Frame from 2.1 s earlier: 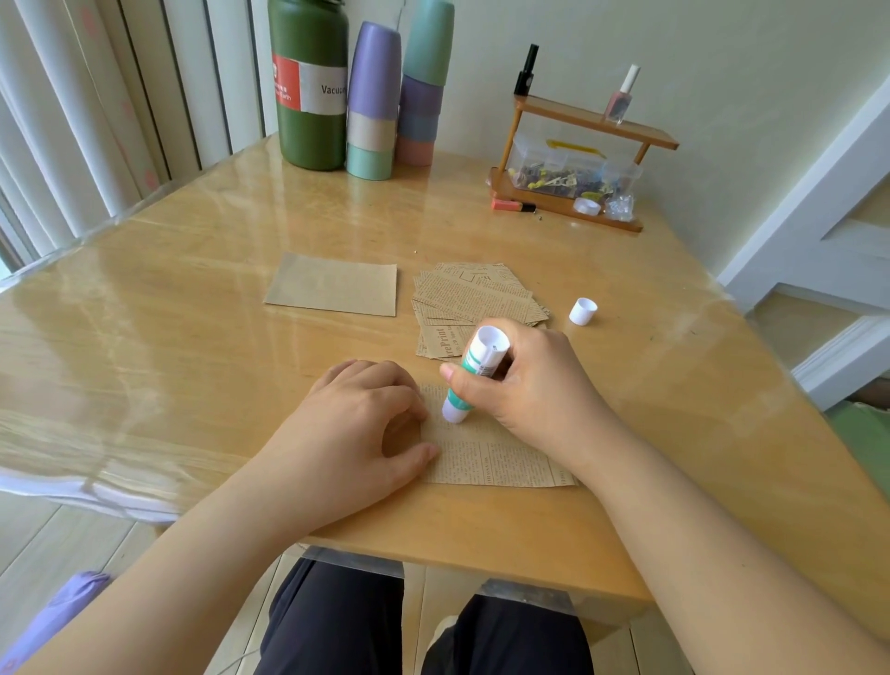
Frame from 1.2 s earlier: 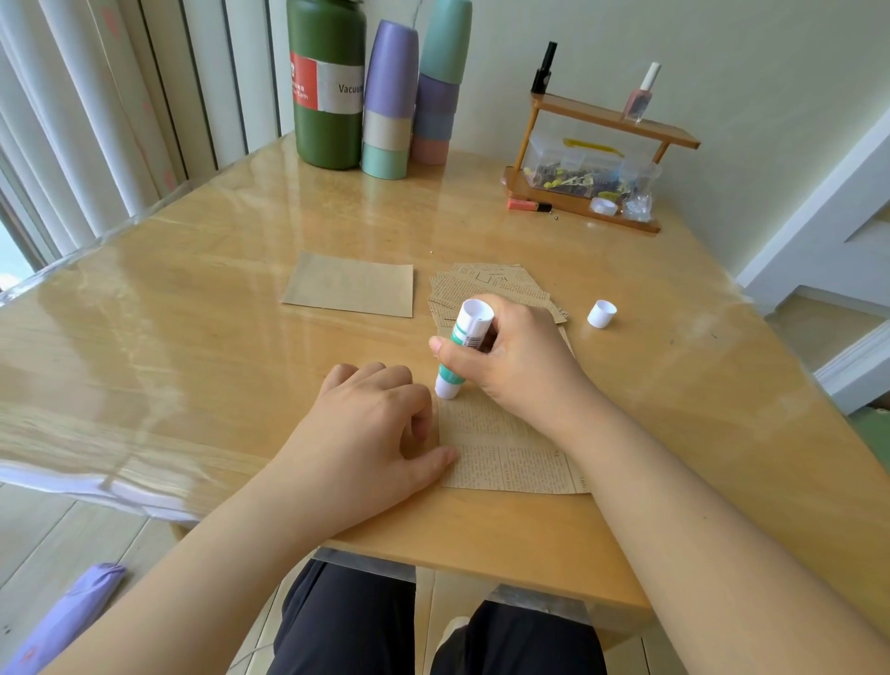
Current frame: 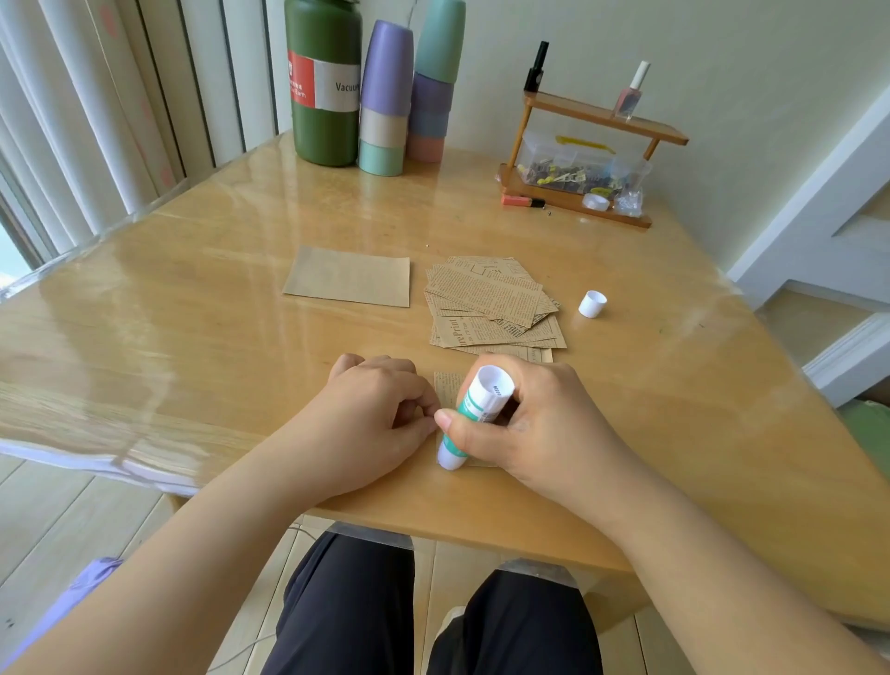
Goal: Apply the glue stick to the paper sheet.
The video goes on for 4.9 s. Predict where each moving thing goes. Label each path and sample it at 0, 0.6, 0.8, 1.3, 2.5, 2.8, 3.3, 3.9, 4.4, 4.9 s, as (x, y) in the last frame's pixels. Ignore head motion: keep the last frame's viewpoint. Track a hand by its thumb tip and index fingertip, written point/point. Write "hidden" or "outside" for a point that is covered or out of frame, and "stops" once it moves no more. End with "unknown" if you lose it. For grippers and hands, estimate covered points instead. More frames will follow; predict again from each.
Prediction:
white and green glue stick: (473, 415) (483, 376) (488, 387) (511, 417) (542, 423) (538, 399) (545, 398) (562, 421) (562, 392) (588, 425)
right hand: (438, 416)/(475, 421) (449, 374)/(489, 386) (454, 385)/(488, 397) (476, 416)/(509, 427) (505, 420)/(542, 429) (506, 394)/(540, 413) (512, 393)/(543, 409) (522, 418)/(561, 426) (529, 387)/(559, 401) (551, 422)/(587, 430)

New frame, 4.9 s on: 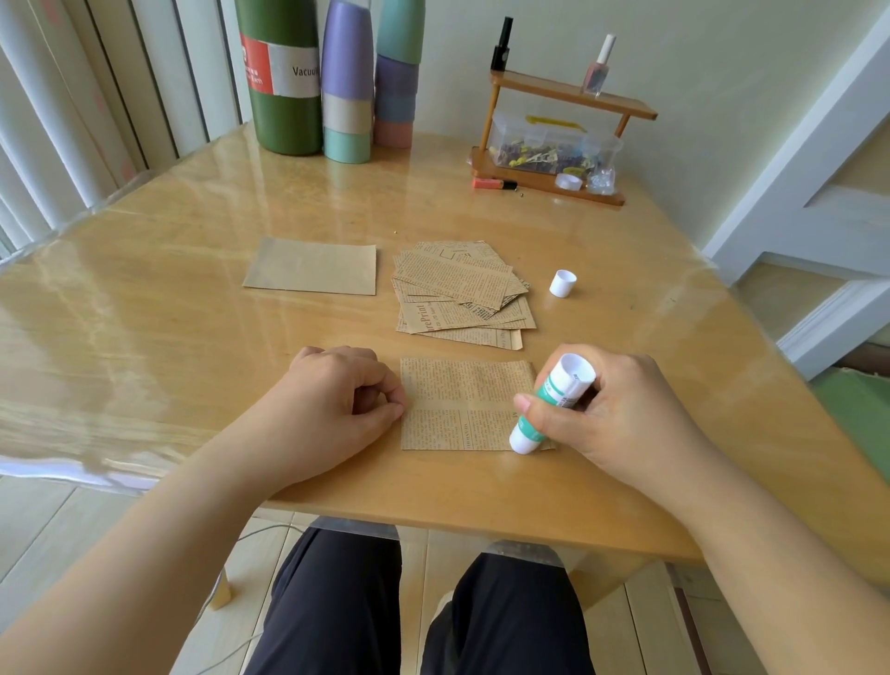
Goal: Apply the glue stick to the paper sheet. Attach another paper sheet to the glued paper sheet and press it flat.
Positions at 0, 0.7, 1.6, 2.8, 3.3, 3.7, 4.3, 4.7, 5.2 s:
white and green glue stick: (551, 402) (550, 367) (577, 386) (665, 353) (616, 296) stops
brown newsprint sheet with a small printed square: (462, 278) (462, 278) (462, 278) (462, 278) (462, 278) (462, 278) (466, 277) (465, 275) (458, 298)
left hand: (399, 407)/(405, 414) (399, 408)/(403, 415) (399, 408)/(402, 416) (399, 405)/(399, 415) (419, 270)/(432, 254) (426, 274)/(433, 233) (429, 281)/(450, 249) (440, 269)/(441, 250) (411, 279)/(417, 272)
right hand: (514, 401)/(551, 407) (517, 360)/(545, 373) (543, 380)/(573, 393) (671, 344)/(657, 336) (590, 297)/(610, 274) (588, 305)/(609, 274) (581, 321)/(631, 264) (582, 326)/(632, 265) (608, 285)/(637, 235)

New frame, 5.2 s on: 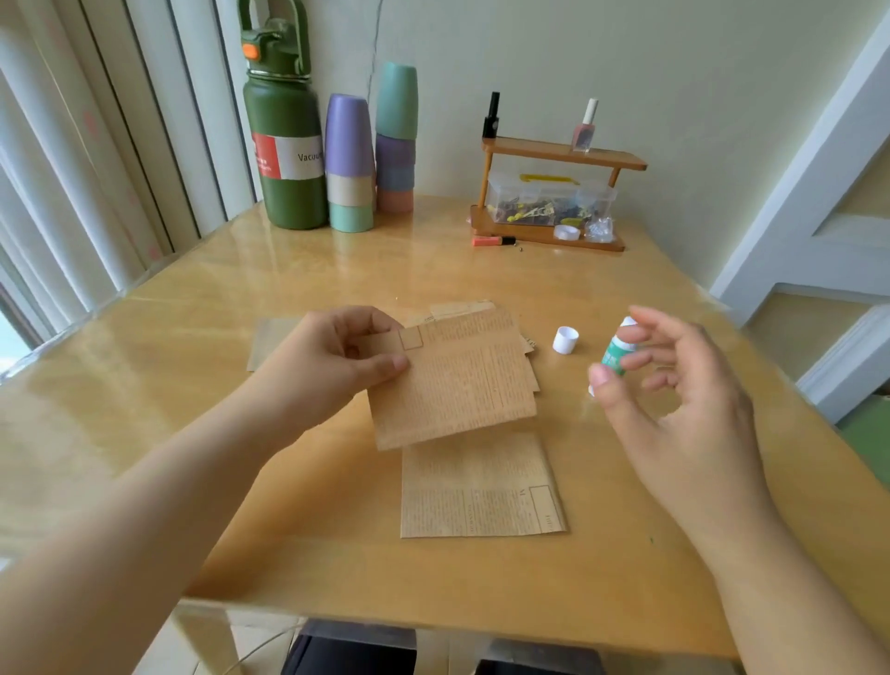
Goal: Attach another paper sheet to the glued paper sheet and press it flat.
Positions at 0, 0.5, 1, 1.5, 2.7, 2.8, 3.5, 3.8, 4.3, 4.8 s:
brown newsprint sheet with a small printed square: (451, 379) (478, 473) (488, 453) (480, 463) (476, 468) (477, 468) (478, 468) (478, 469) (477, 480) (477, 481)
left hand: (405, 358)/(411, 350) (428, 463)/(420, 410) (380, 525)/(386, 531) (364, 540)/(371, 552) (366, 540)/(398, 525) stops
right hand: (600, 362)/(626, 307) (540, 475)/(547, 502) (549, 460)/(553, 480) (541, 471)/(546, 483) (539, 474)/(543, 488) (540, 473)/(544, 487) (537, 472)/(544, 488) (533, 473)/(543, 492) (548, 487)/(556, 498) (546, 483)/(560, 499)

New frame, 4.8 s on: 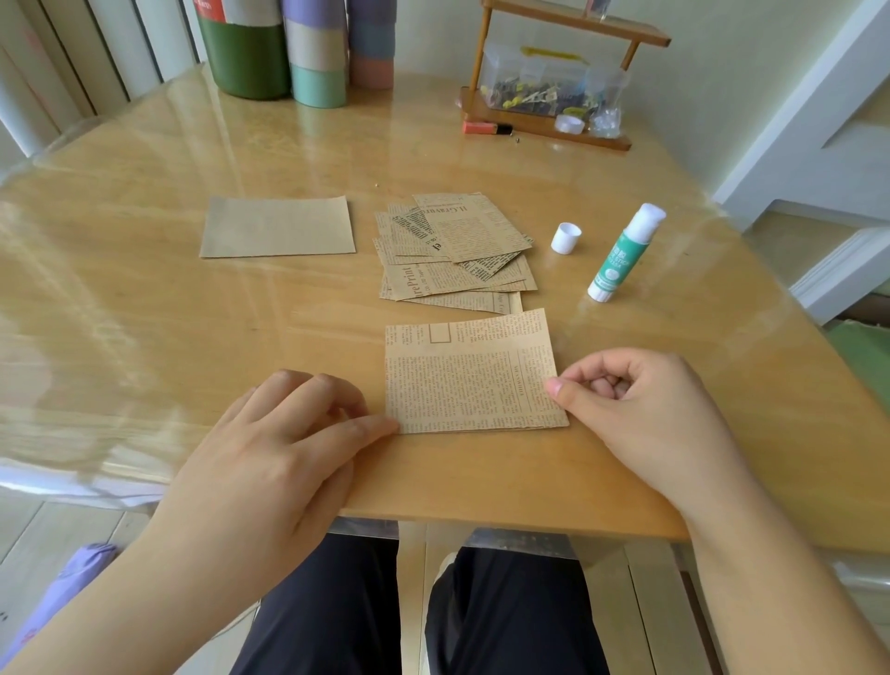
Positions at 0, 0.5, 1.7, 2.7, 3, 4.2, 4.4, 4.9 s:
left hand: (346, 431)/(387, 419) (346, 433)/(387, 419) (410, 440)/(436, 429) (425, 422)/(442, 428) (395, 409)/(409, 415) (416, 383)/(435, 386) (395, 372)/(405, 376) (417, 372)/(440, 375)
right hand: (544, 379)/(557, 396) (541, 382)/(558, 399) (481, 443)/(421, 423) (513, 416)/(457, 398) (573, 417)/(526, 394) (493, 379)/(443, 354) (541, 373)/(498, 354) (493, 360)/(442, 337)

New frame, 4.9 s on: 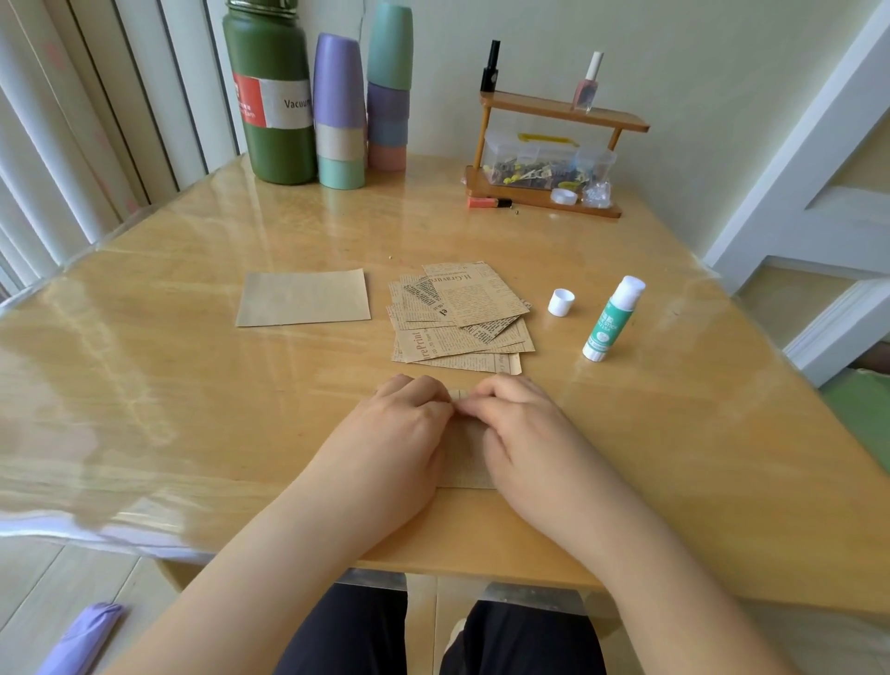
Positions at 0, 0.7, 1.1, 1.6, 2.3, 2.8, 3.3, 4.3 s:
left hand: (424, 431)/(446, 432) (417, 427)/(442, 419) (419, 424)/(426, 418) (468, 451)/(467, 362) (464, 431)/(467, 347) (421, 445)/(419, 356) (415, 457)/(423, 365) (418, 436)/(428, 343)
right hand: (494, 419)/(447, 397) (498, 415)/(452, 385) (551, 415)/(511, 383) (471, 437)/(466, 372) (474, 415)/(479, 348) (505, 429)/(517, 365) (536, 440)/(520, 376) (534, 427)/(523, 355)

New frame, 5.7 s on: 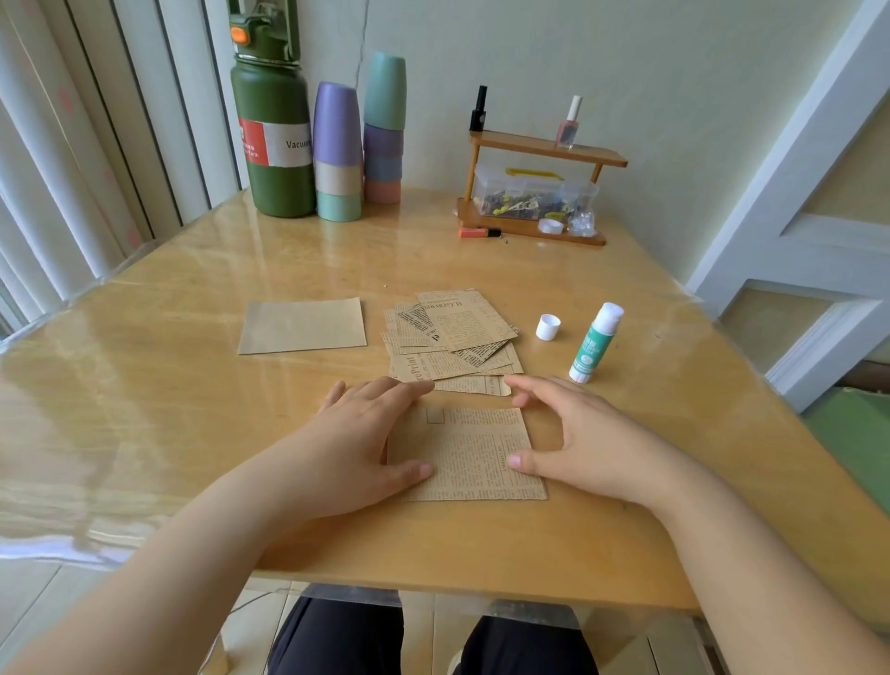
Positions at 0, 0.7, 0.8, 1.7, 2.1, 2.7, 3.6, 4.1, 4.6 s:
brown newsprint sheet with a small printed square: (464, 452) (476, 452) (478, 452) (479, 454) (485, 455) (485, 456) (489, 441) (475, 396) (470, 404)
left hand: (437, 463)/(439, 374) (429, 418)/(437, 353) (429, 417)/(434, 359) (413, 538)/(423, 516) (414, 545)/(433, 514) (439, 448)/(415, 385) (431, 446)/(453, 353) (407, 380)/(409, 402) (415, 364)/(398, 394)
right hand: (502, 456)/(495, 371) (515, 419)/(501, 356) (516, 420)/(504, 359) (517, 417)/(513, 362) (521, 419)/(516, 371) (529, 426)/(531, 360) (533, 439)/(562, 365) (524, 410)/(512, 392) (538, 365)/(525, 375)

